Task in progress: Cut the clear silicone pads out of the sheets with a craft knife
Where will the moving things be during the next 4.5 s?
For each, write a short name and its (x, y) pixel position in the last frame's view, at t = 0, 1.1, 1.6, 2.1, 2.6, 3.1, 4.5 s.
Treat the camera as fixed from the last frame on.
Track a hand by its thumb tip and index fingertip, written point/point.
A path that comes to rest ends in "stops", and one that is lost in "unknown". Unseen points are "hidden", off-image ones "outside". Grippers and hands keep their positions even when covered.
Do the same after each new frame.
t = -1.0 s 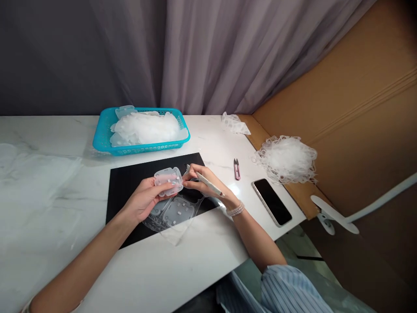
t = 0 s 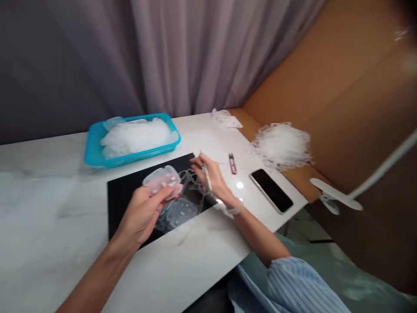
white craft knife: hidden (217, 177) (213, 186) (218, 180) (218, 178) (224, 170) (183, 190)
partly cut clear silicone sheet: (182, 207) (182, 207) (182, 207) (182, 207) (182, 207) (182, 207) (168, 196)
clear silicone pad: (163, 183) (170, 187) (162, 192) (166, 198) (167, 198) (127, 122) hidden
left hand: (175, 184)/(173, 178) (156, 179)/(174, 175) (159, 184)/(170, 173) (152, 183)/(172, 174) (153, 181)/(174, 175) (135, 125)/(133, 106) (150, 214)/(155, 200)

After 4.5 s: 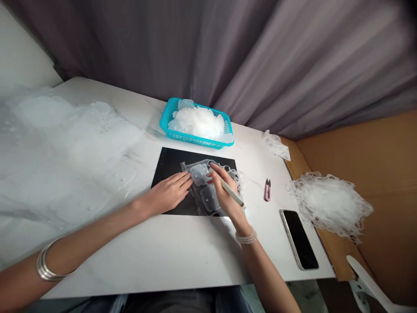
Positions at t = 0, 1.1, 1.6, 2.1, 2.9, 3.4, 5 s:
white craft knife: (228, 189) (205, 203) (206, 200) (289, 189) (272, 197) (230, 187) (257, 192)
partly cut clear silicone sheet: (210, 186) (207, 179) (212, 177) (220, 186) stops
clear silicone pad: (200, 173) (200, 173) (200, 173) (248, 175) (203, 191) (203, 195) (216, 174)
left hand: (187, 191)/(194, 182) (183, 193)/(192, 187) (185, 196)/(194, 188) (184, 195)/(196, 185) (210, 191)/(213, 189) (213, 188)/(211, 193) (194, 169)/(200, 170)
right hand: (214, 172)/(210, 166) (193, 185)/(188, 182) (194, 181)/(186, 174) (263, 173)/(265, 168) (243, 168)/(227, 179) (210, 181)/(220, 181) (227, 176)/(242, 182)

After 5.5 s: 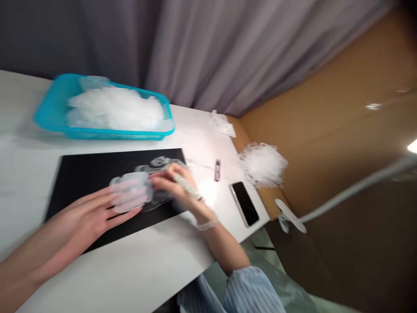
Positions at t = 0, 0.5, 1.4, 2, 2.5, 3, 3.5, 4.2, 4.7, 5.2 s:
white craft knife: (185, 184) (205, 171) (179, 214) (167, 218) (163, 227) (156, 241) (276, 202) (239, 219) (244, 222) (243, 224)
partly cut clear silicone sheet: (160, 178) (160, 178) (166, 182) (162, 181) (161, 181) (165, 179) (164, 193) (151, 185) stops
clear silicone pad: (157, 188) (157, 188) (157, 188) (157, 188) (157, 188) (155, 186) (251, 181) (185, 209) (179, 215) (181, 213)
right hand: (156, 174)/(175, 178) (190, 151)/(182, 156) (153, 204)/(149, 202) (145, 204)/(141, 205) (146, 208)/(139, 202) (143, 210)/(133, 199) (256, 174)/(251, 173) (236, 195)/(214, 192) (249, 197)/(216, 193) (249, 197)/(218, 193)

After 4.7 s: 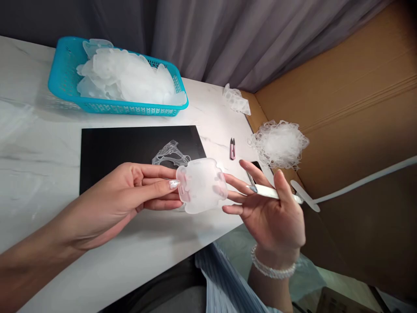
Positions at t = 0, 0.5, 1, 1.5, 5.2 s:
white craft knife: (274, 192) (272, 194) (250, 197) (267, 192) hidden
clear silicone pad: (202, 185) (205, 184) (188, 181) (158, 152) hidden
left hand: (184, 180)/(190, 172) (184, 181)/(191, 173) (178, 169)/(192, 163) (147, 139)/(157, 129) unknown
right hand: (278, 168)/(242, 163) (278, 169)/(244, 163) (254, 169)/(215, 167) (265, 168)/(236, 166) unknown

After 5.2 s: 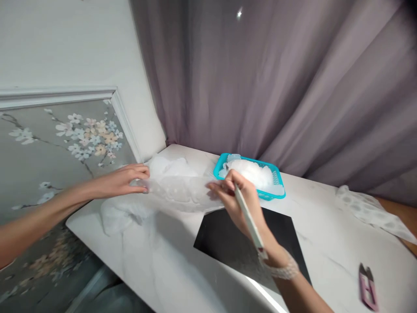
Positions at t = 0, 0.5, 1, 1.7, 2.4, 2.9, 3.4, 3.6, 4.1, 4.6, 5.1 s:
white craft knife: (248, 217) outside (332, 244) (287, 254) (274, 267) (374, 273) (342, 268) (313, 281) (298, 249) (315, 244) (306, 251)
large clear silicone sheet of pads: (179, 191) (250, 267) (241, 252) (221, 247) (222, 246) (226, 245) (231, 233) stops
clear silicone pad: hidden hidden hidden (266, 224) (266, 224) (312, 241) (282, 227) (257, 226) (264, 234) (249, 227) (250, 233)
left hand: (151, 178)/(154, 169) (193, 215)/(198, 211) (226, 223)/(229, 221) (254, 247)/(262, 239) (253, 244)/(258, 234) (252, 244)/(262, 234) (261, 221)/(268, 232) (268, 221)/(272, 233) (269, 229)/(265, 242) (250, 216)/(254, 221) (247, 218)/(256, 224)
right hand: (212, 184)/(233, 191) (354, 239)/outside (310, 217)/(291, 215) (263, 231)/(258, 231) (262, 237)/(256, 226) (333, 245)/(323, 240) (301, 238)/(294, 229) (288, 245)/(264, 240) (270, 225)/(289, 238) (291, 224)/(311, 235) (264, 231)/(289, 243)

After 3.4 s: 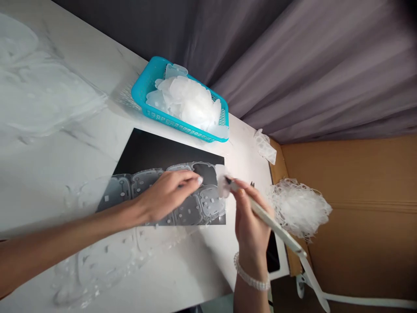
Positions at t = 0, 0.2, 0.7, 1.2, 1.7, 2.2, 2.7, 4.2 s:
white craft knife: (267, 217) (264, 277) (232, 201) (243, 188) (243, 208) (234, 226) (242, 208) (266, 167)
large clear silicone sheet of pads: (143, 217) (143, 217) (143, 217) (143, 217) (143, 217) (143, 217) (143, 217) (164, 208)
clear silicone pad: (223, 181) (195, 188) (201, 191) (184, 187) (184, 199) (193, 176) (186, 189) hidden
left hand: (200, 176)/(203, 181) (208, 174)/(208, 183) (206, 181)/(198, 195) (187, 172)/(190, 175) (182, 179)/(194, 182) (173, 168)/(190, 175) (173, 167)/(198, 179) (192, 203)/(197, 186)
right hand: (238, 189)/(233, 181) (239, 226)/(202, 208) (209, 177)/(226, 190) (228, 171)/(241, 180) (202, 190)/(225, 196) (202, 191)/(225, 210) (211, 182)/(224, 194) (260, 154)/(256, 160)

